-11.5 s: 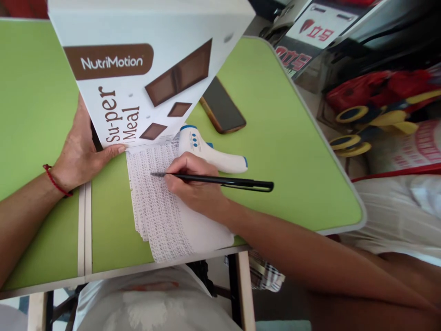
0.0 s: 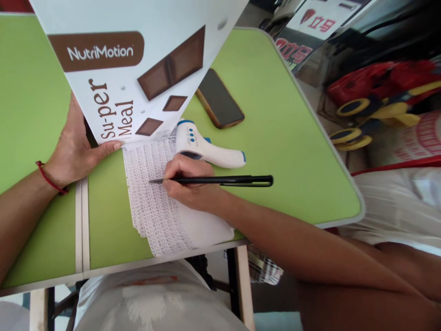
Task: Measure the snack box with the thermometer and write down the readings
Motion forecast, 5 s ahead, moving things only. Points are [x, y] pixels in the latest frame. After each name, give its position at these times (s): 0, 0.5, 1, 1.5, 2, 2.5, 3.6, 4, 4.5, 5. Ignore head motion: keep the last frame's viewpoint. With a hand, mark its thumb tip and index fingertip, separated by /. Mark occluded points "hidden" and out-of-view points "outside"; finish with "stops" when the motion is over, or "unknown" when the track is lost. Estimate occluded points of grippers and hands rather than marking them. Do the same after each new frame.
white NutriMotion snack box: [138, 74] [138, 74] [139, 73] [138, 74] [139, 73] [133, 69] [128, 240] [126, 242] [127, 237] [126, 233]
white and blue infrared thermometer: [204, 147] [204, 147] [204, 147] [204, 147] [204, 147] [204, 147] [245, 326] [197, 322] [187, 330] [186, 329]
black pen: [212, 180] [215, 179] [215, 180] [219, 176] [220, 177] [194, 195] hidden hidden hidden hidden
left hand: [128, 147]/[117, 112] [127, 147]/[116, 111] [128, 148]/[117, 113] [127, 147]/[115, 110] [130, 146]/[112, 110] [125, 148]/[93, 82] [105, 287]/[101, 226] [103, 286]/[99, 229] [103, 279]/[100, 225] [103, 278]/[99, 221]
right hand: [168, 181]/[173, 187] [169, 180]/[175, 185] [170, 181]/[177, 185] [172, 180]/[180, 184] [172, 179]/[181, 184] [178, 177]/[168, 177] unknown

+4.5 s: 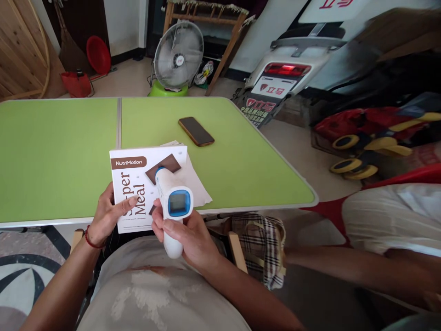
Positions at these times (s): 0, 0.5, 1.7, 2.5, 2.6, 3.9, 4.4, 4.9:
white NutriMotion snack box: [147, 188] [146, 186] [145, 187] [122, 126] [121, 121] [149, 115] [153, 113] [155, 115]
white and blue infrared thermometer: [174, 206] [173, 205] [173, 205] [180, 160] [180, 158] [188, 147] stops
black pen: hidden hidden [176, 176] [176, 176] [176, 176] [175, 155] [188, 154] [189, 154]
left hand: [135, 199]/[131, 186] [135, 199]/[131, 184] [134, 199]/[129, 185] [117, 147]/[102, 128] [117, 138]/[102, 120] [146, 142]/[136, 119] [149, 146]/[138, 123] [148, 145]/[133, 125]
right hand: [162, 221]/[158, 218] [159, 220]/[157, 217] [157, 221]/[155, 215] [184, 175]/[179, 161] [185, 169]/[182, 156] [172, 150]/[161, 147] [169, 153]/[165, 156] [166, 159]/[168, 160]

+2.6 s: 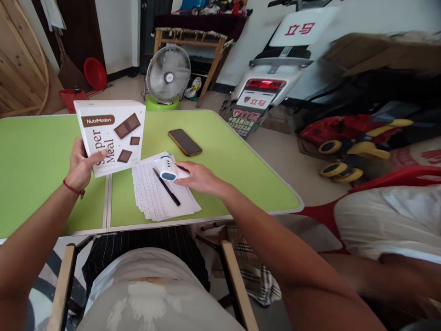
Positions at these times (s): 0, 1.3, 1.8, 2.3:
white NutriMotion snack box: [112, 137] [139, 131] [142, 129] [145, 130]
white and blue infrared thermometer: [170, 170] [176, 159] stops
black pen: [167, 187] [163, 167] [176, 167] [177, 166]
left hand: [107, 153]/[94, 136] [137, 155]/[127, 134] [140, 159]/[129, 137] [139, 158]/[125, 139]
right hand: [176, 180]/[172, 168] [161, 163]/[151, 159] [159, 166]/[156, 168] [157, 171]/[159, 172]

